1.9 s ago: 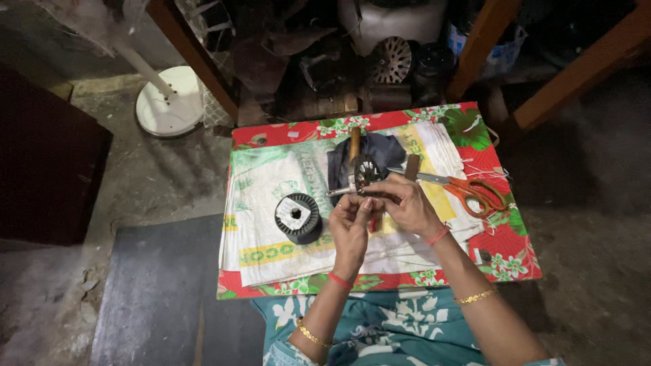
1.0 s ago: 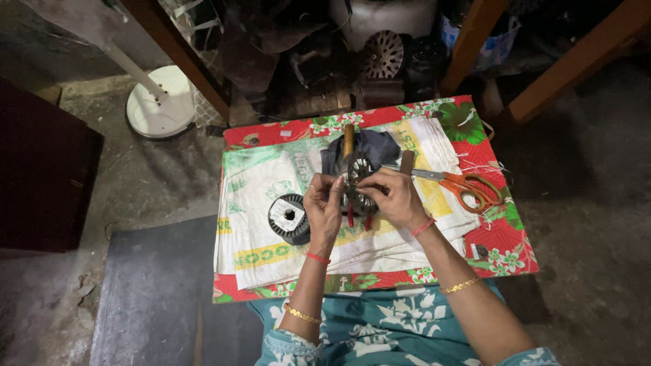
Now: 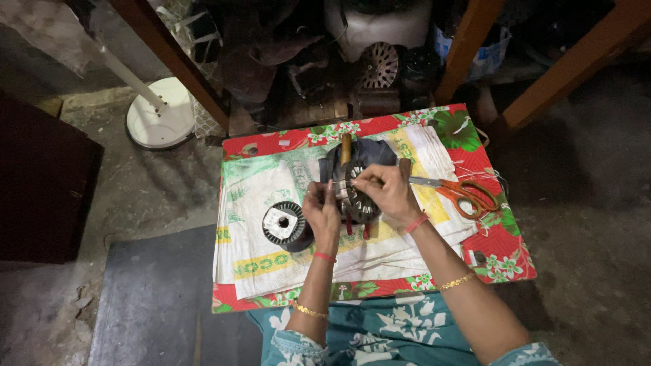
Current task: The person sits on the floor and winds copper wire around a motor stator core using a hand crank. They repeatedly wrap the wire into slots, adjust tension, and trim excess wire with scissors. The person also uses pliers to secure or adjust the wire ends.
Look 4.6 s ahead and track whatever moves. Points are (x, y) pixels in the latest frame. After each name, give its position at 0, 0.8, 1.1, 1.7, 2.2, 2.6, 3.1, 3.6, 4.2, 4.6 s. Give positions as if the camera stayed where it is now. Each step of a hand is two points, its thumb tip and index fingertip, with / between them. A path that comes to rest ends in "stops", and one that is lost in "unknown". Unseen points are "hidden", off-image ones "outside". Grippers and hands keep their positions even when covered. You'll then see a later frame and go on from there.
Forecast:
thin copper wire: (342, 182) (381, 202) (386, 214) (389, 193) (393, 191) stops
left hand: (331, 184)/(331, 194) (339, 198)/(341, 197) (351, 222)/(350, 222) (360, 232)/(361, 225) (359, 239)/(361, 228) (363, 248)/(369, 238) (366, 268)/(368, 261) (370, 288)/(355, 288) (310, 259)/(301, 263) (269, 216)/(263, 215)
right hand: (357, 183)/(360, 185) (419, 201)/(421, 207) (416, 214)/(418, 217) (413, 186)/(412, 190) (424, 183)/(415, 187) stops

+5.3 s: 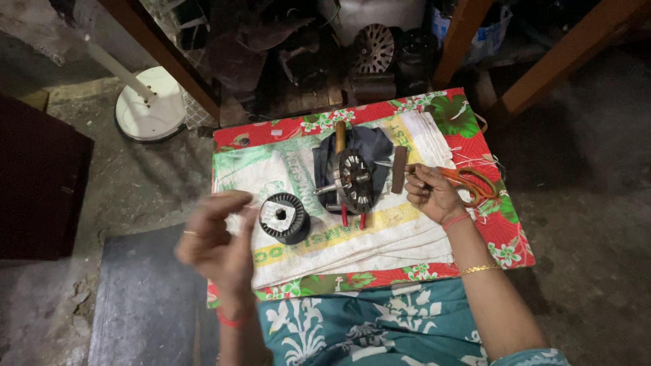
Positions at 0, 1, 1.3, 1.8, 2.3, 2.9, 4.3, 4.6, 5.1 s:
thin copper wire: (389, 176) (388, 181) (345, 188) (348, 232) (381, 199) (376, 162) (353, 190) (349, 187) (339, 182)
left hand: (260, 204)/(246, 199) (408, 336)/(426, 317) (406, 317)/(418, 303) (344, 259)/(344, 230) (252, 200)/(242, 211) (394, 311)/(379, 300) (356, 202)/(359, 199) (348, 191)/(349, 192) (324, 179)/(324, 182)
right hand: (421, 170)/(410, 171) (396, 179)/(392, 179) (349, 210)/(347, 192) (362, 247)/(357, 253) (413, 203)/(413, 206) (380, 166)/(381, 154) (364, 194)/(354, 185) (358, 187)/(357, 182) (352, 188)/(353, 185)

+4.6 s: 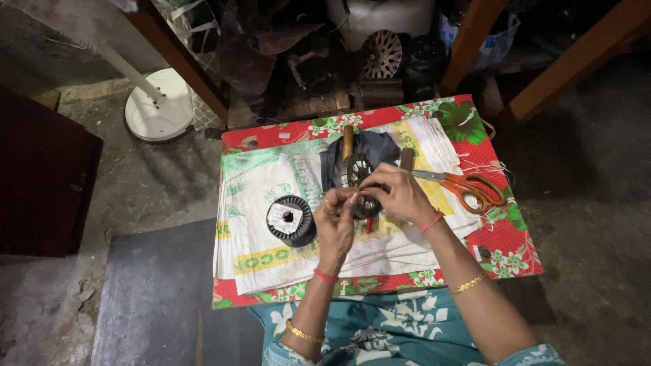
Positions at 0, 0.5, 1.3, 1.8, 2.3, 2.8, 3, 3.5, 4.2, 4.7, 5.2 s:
thin copper wire: (357, 191) (346, 186) (349, 178) (358, 179) (392, 176) (368, 191) (359, 191) (346, 185) (338, 179) (344, 176) (380, 178)
left hand: (356, 196)/(357, 197) (332, 183)/(332, 186) (338, 178)/(340, 181) (342, 186)/(343, 186) (352, 186)/(345, 176) (365, 202)/(365, 201) (356, 195)/(359, 196) (334, 183)/(337, 188) (329, 180)/(332, 184) (331, 175)/(335, 182) (343, 194)/(337, 189)
right hand: (366, 192)/(364, 186) (359, 192)/(360, 189) (362, 178)/(363, 180) (375, 175)/(377, 178) (422, 181)/(423, 182) (381, 195)/(374, 185) (369, 197)/(361, 190) (362, 193)/(359, 189) (351, 185)/(353, 185) (358, 175)/(362, 178) (406, 173)/(408, 173)

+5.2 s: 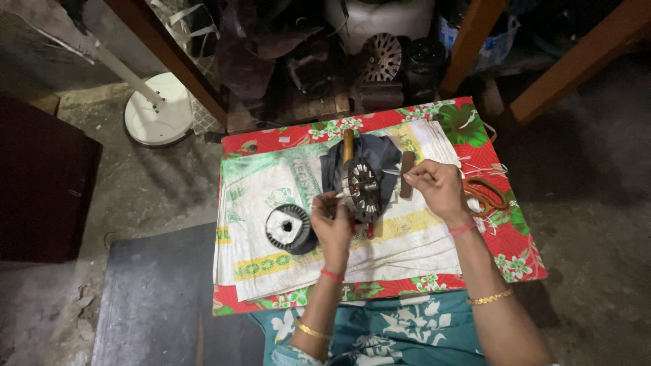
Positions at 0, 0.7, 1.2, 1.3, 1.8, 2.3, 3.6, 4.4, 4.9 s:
thin copper wire: (381, 182) (375, 208) (366, 197) (365, 200) (350, 188) (349, 193) (355, 182) hidden hidden
left hand: (344, 199)/(338, 194) (376, 210)/(375, 196) (368, 205)/(366, 204) (369, 205)/(368, 207) (341, 185)/(341, 193) (341, 194)/(341, 199) (340, 183)/(342, 187) (358, 223)/(347, 217) (360, 225)/(355, 217)
right hand: (407, 177)/(410, 177) (381, 210)/(382, 210) (377, 212)/(365, 196) (373, 209)/(364, 198) (366, 194)/(363, 187) (365, 196)/(364, 190) (371, 179)/(373, 179) (379, 206)/(385, 192) (344, 207)/(366, 164)

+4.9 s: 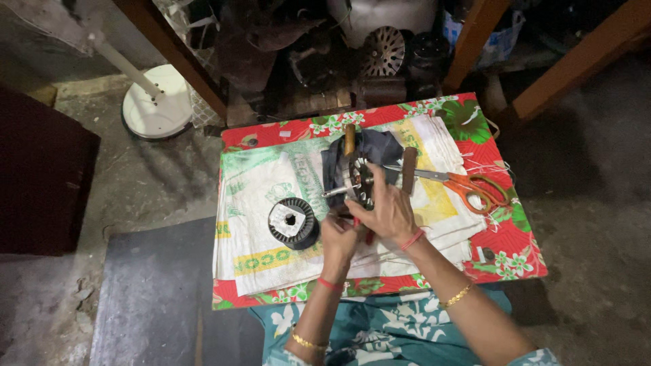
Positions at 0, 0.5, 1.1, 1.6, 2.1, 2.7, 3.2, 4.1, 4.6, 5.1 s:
red-handled pliers: (359, 226) (348, 236) (332, 236) (344, 242) (281, 222) (255, 224) (146, 270) (180, 274) stops
thin copper wire: hidden hidden hidden hidden hidden hidden hidden hidden (392, 210) (388, 194)
left hand: (362, 220)/(357, 211) (341, 259)/(347, 256) (315, 263)/(328, 278) (357, 267)/(366, 264) (308, 252)/(323, 258) (266, 249)/(280, 267) (160, 274)/(165, 270) (367, 237)/(367, 219) (386, 217)/(388, 192) (388, 216)/(387, 212)
right hand: (346, 202)/(369, 158) (350, 195)/(361, 168) (350, 198)/(360, 170) (351, 207)/(366, 173) (350, 212)/(368, 178) (351, 212)/(368, 177) (349, 214)/(365, 179) (359, 220)/(375, 183) (408, 219)/(406, 210) (406, 199)/(392, 188)

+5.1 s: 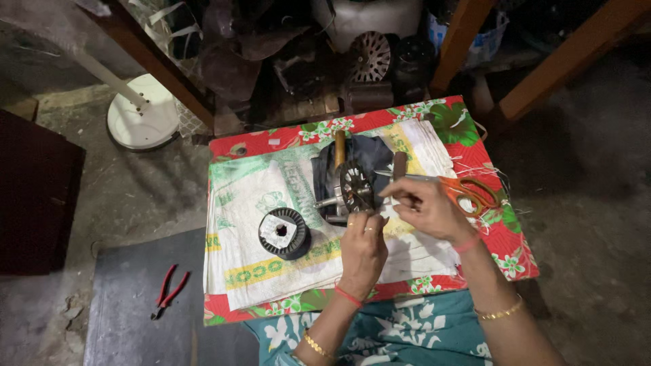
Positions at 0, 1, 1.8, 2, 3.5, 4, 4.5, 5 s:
thin copper wire: (382, 202) (344, 194) (344, 190) (344, 185) (394, 209) (358, 205) (346, 198) (346, 195)
left hand: (383, 224)/(382, 220) (330, 193)/(332, 196) (329, 189)/(332, 195) (330, 187)/(334, 192) (381, 219)/(382, 213) (354, 210)/(358, 212) (336, 197)/(337, 201) (334, 194)/(336, 198)
right hand: (400, 207)/(386, 196) (359, 204)/(358, 199) (361, 196)/(361, 195) (358, 186)/(360, 187) (411, 212)/(408, 208) (371, 209)/(360, 203) (362, 204)/(359, 198) (363, 203)/(358, 199)

